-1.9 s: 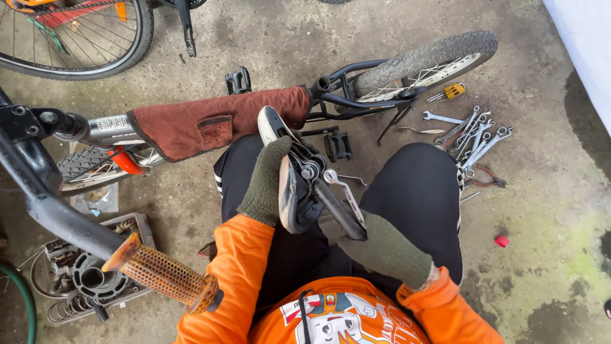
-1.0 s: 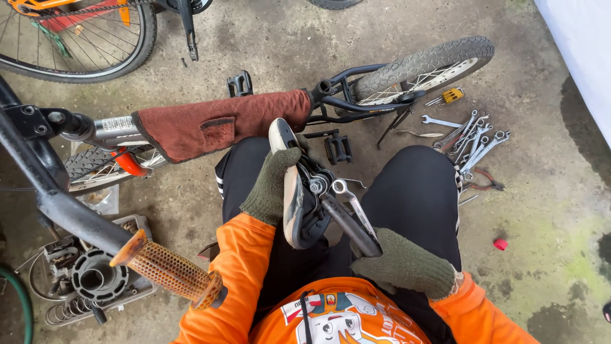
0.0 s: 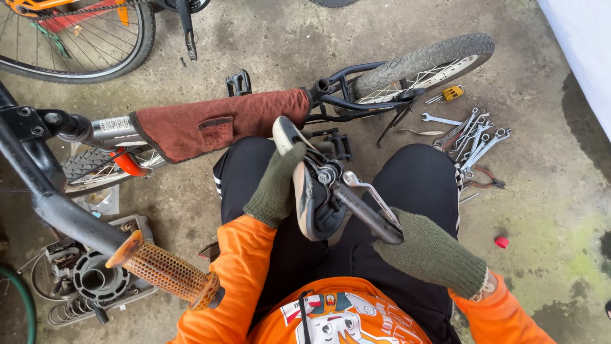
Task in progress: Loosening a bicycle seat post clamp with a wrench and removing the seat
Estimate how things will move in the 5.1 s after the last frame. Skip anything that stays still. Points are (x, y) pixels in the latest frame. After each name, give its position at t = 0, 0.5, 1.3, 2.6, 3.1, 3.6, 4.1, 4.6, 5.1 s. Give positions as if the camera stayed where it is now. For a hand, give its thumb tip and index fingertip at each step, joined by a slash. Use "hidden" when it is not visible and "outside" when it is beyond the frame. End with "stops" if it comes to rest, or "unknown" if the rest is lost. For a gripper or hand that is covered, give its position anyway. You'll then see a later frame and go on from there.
white bicycle saddle with seat post: (316, 185) (305, 174) (345, 186) (369, 222) (355, 209) (328, 219) (338, 234) (344, 236) (343, 240)
silver offset ring wrench: (378, 200) (381, 189) (479, 207) (423, 108) (392, 94) (388, 74) (385, 110) (381, 107) (422, 120)
left hand: (301, 149)/(320, 142) (281, 147)/(308, 153) (333, 162)/(356, 163) (376, 224)/(351, 230) (355, 207)/(343, 213) (329, 161)/(326, 179) (327, 189)/(324, 205) (341, 193)/(339, 205) (343, 198)/(336, 214)
right hand: (381, 250)/(383, 235) (375, 252)/(374, 195) (401, 200)/(420, 202) (376, 140)/(387, 143) (358, 121)/(363, 126) (348, 123)/(353, 121) (353, 137)/(360, 149) (348, 141)/(352, 146) (375, 153)/(380, 156)

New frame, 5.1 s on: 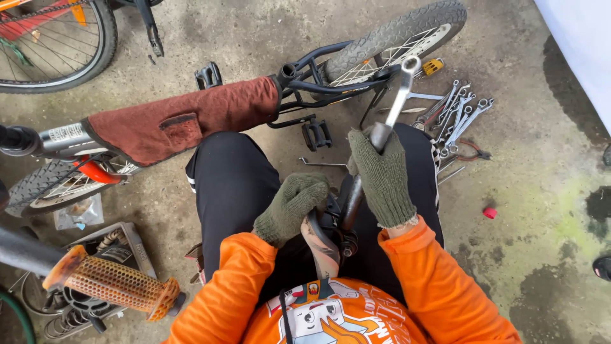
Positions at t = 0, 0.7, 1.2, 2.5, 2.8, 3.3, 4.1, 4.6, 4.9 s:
white bicycle saddle with seat post: (327, 234) (333, 231) (325, 218) (252, 144) (252, 147) (250, 145) (252, 144) (247, 141) (234, 141)
silver offset ring wrench: (398, 103) (369, 92) (391, 75) (336, 170) (307, 183) (310, 205) (306, 196) (286, 182) (276, 176)
left hand: (324, 191)/(319, 208) (329, 185)/(325, 204) (313, 165)/(323, 157) (268, 158)/(255, 151) (268, 166)/(252, 152) (270, 166)/(250, 152) (273, 162)/(255, 147) (268, 165)/(244, 153) (260, 167)/(233, 157)
right hand: (353, 142)/(359, 144) (331, 136)/(332, 132) (341, 119)/(348, 118) (319, 208)/(319, 176) (312, 220)/(311, 231) (312, 218)/(302, 219) (310, 205)/(294, 185) (281, 224)/(277, 210) (274, 211)/(277, 174)

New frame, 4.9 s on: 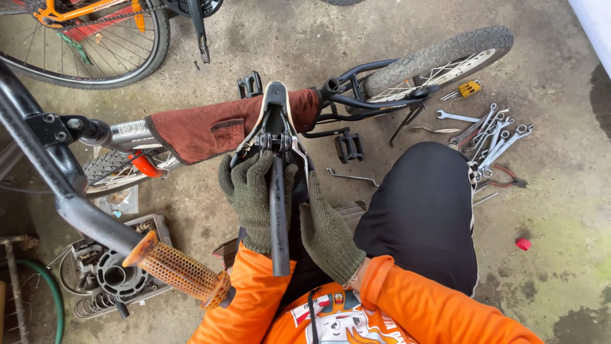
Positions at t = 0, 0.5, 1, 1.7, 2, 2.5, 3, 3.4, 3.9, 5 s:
white bicycle saddle with seat post: (274, 143) (271, 145) (290, 144) (305, 176) (308, 176) (310, 190) (312, 193) (319, 193) (313, 195) (314, 199)
silver offset ring wrench: (307, 180) (313, 194) (325, 179) (352, 194) (360, 194) (357, 206) (359, 209) (363, 213) (387, 214) (372, 86)
left hand: (295, 170)/(273, 158) (286, 158)/(256, 149) (293, 169)/(279, 154) (290, 143)/(306, 129) (293, 138)/(309, 138) (303, 154)/(314, 141) (305, 160)/(313, 141) (313, 152)/(320, 146) (298, 157)/(301, 143) (313, 165)/(320, 148)
right hand: (302, 213)/(309, 178) (346, 221)/(312, 215) (295, 221)/(304, 208) (347, 251)/(337, 221) (343, 248)/(339, 222) (357, 266)/(358, 251) (358, 272)/(360, 253) (359, 254)/(363, 237) (385, 273)/(366, 238) (360, 113)/(376, 95)

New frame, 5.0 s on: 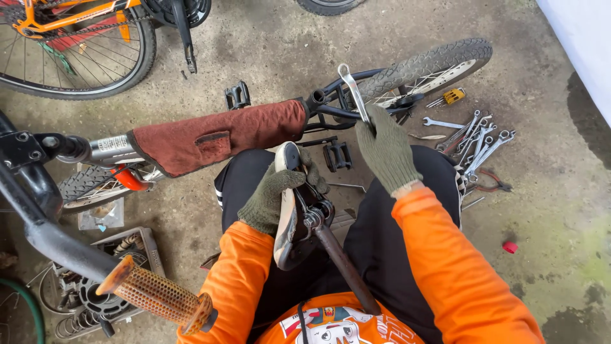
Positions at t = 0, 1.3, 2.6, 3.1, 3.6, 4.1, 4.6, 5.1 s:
white bicycle saddle with seat post: (301, 215) (298, 208) (299, 207) (301, 195) (333, 173) (338, 170) (337, 183) (326, 175)
silver offset ring wrench: (357, 98) (351, 90) (352, 85) (357, 96) stops
left hand: (299, 180)/(306, 163) (294, 174)/(303, 155) (298, 173)/(307, 155) (284, 162)/(289, 144) (340, 227)/(310, 173) (322, 209)/(319, 169) (298, 206)/(317, 176) (305, 192)/(268, 154)
right hand: (346, 125)/(362, 107) (358, 114)/(353, 101) (359, 113)/(358, 96) (348, 159)/(347, 144) (352, 232)/(357, 222) (351, 238)/(352, 241) (360, 258)/(360, 262) (357, 248)/(350, 248)

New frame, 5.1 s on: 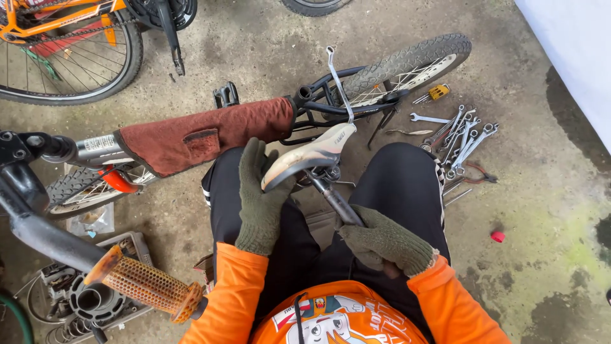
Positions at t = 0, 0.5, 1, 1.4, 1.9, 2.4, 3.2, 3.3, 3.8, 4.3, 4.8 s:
white bicycle saddle with seat post: (311, 162) (309, 162) (300, 157) (316, 154) (326, 153) (318, 146) (306, 142) (306, 141) (316, 139) (345, 128) (332, 135)
left hand: (291, 179)/(254, 144) (305, 171)/(344, 166) (312, 160)/(331, 179) (323, 166)/(333, 163) (256, 175)/(290, 131) (308, 172)/(285, 140) (263, 138)/(265, 129) (258, 136)/(262, 126) (264, 126)/(269, 124) (289, 116)/(331, 123) (300, 149)/(309, 129)
right hand: (344, 232)/(338, 233) (354, 220)/(340, 225) (323, 222)/(329, 229) (331, 221)/(329, 210) (362, 218)/(362, 226) (337, 211)/(334, 212) (319, 223)/(328, 215) (315, 220)/(324, 219) (323, 233)/(327, 225) (378, 227)/(379, 229) (349, 224)/(359, 239)

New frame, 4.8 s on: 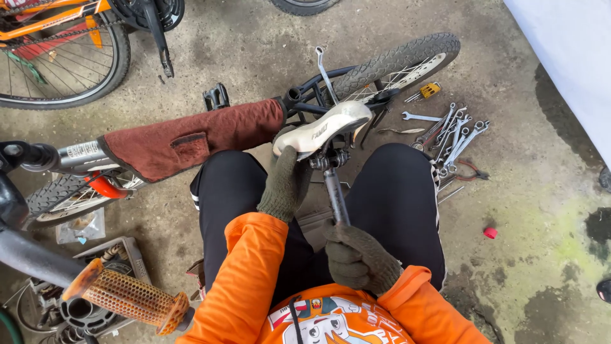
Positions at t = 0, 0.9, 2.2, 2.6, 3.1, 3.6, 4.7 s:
white bicycle saddle with seat post: (325, 136) (294, 146) (308, 150) (315, 190) (291, 173) (290, 179) (250, 204)
silver offset ring wrench: (329, 86) (329, 86) (329, 86) (329, 86) (329, 86) (332, 88) (334, 161)
left hand: (291, 151)/(300, 130) (300, 151)/(270, 129) (294, 183)/(292, 141) (292, 189)/(297, 154) (266, 136)/(277, 133) (271, 141)/(279, 137) (233, 165)/(235, 156)
right hand: (343, 227)/(353, 242) (318, 222)/(333, 214) (373, 184)/(352, 187) (329, 174)/(326, 156) (324, 177)/(318, 160) (328, 112)/(351, 95) (345, 173)/(333, 166)

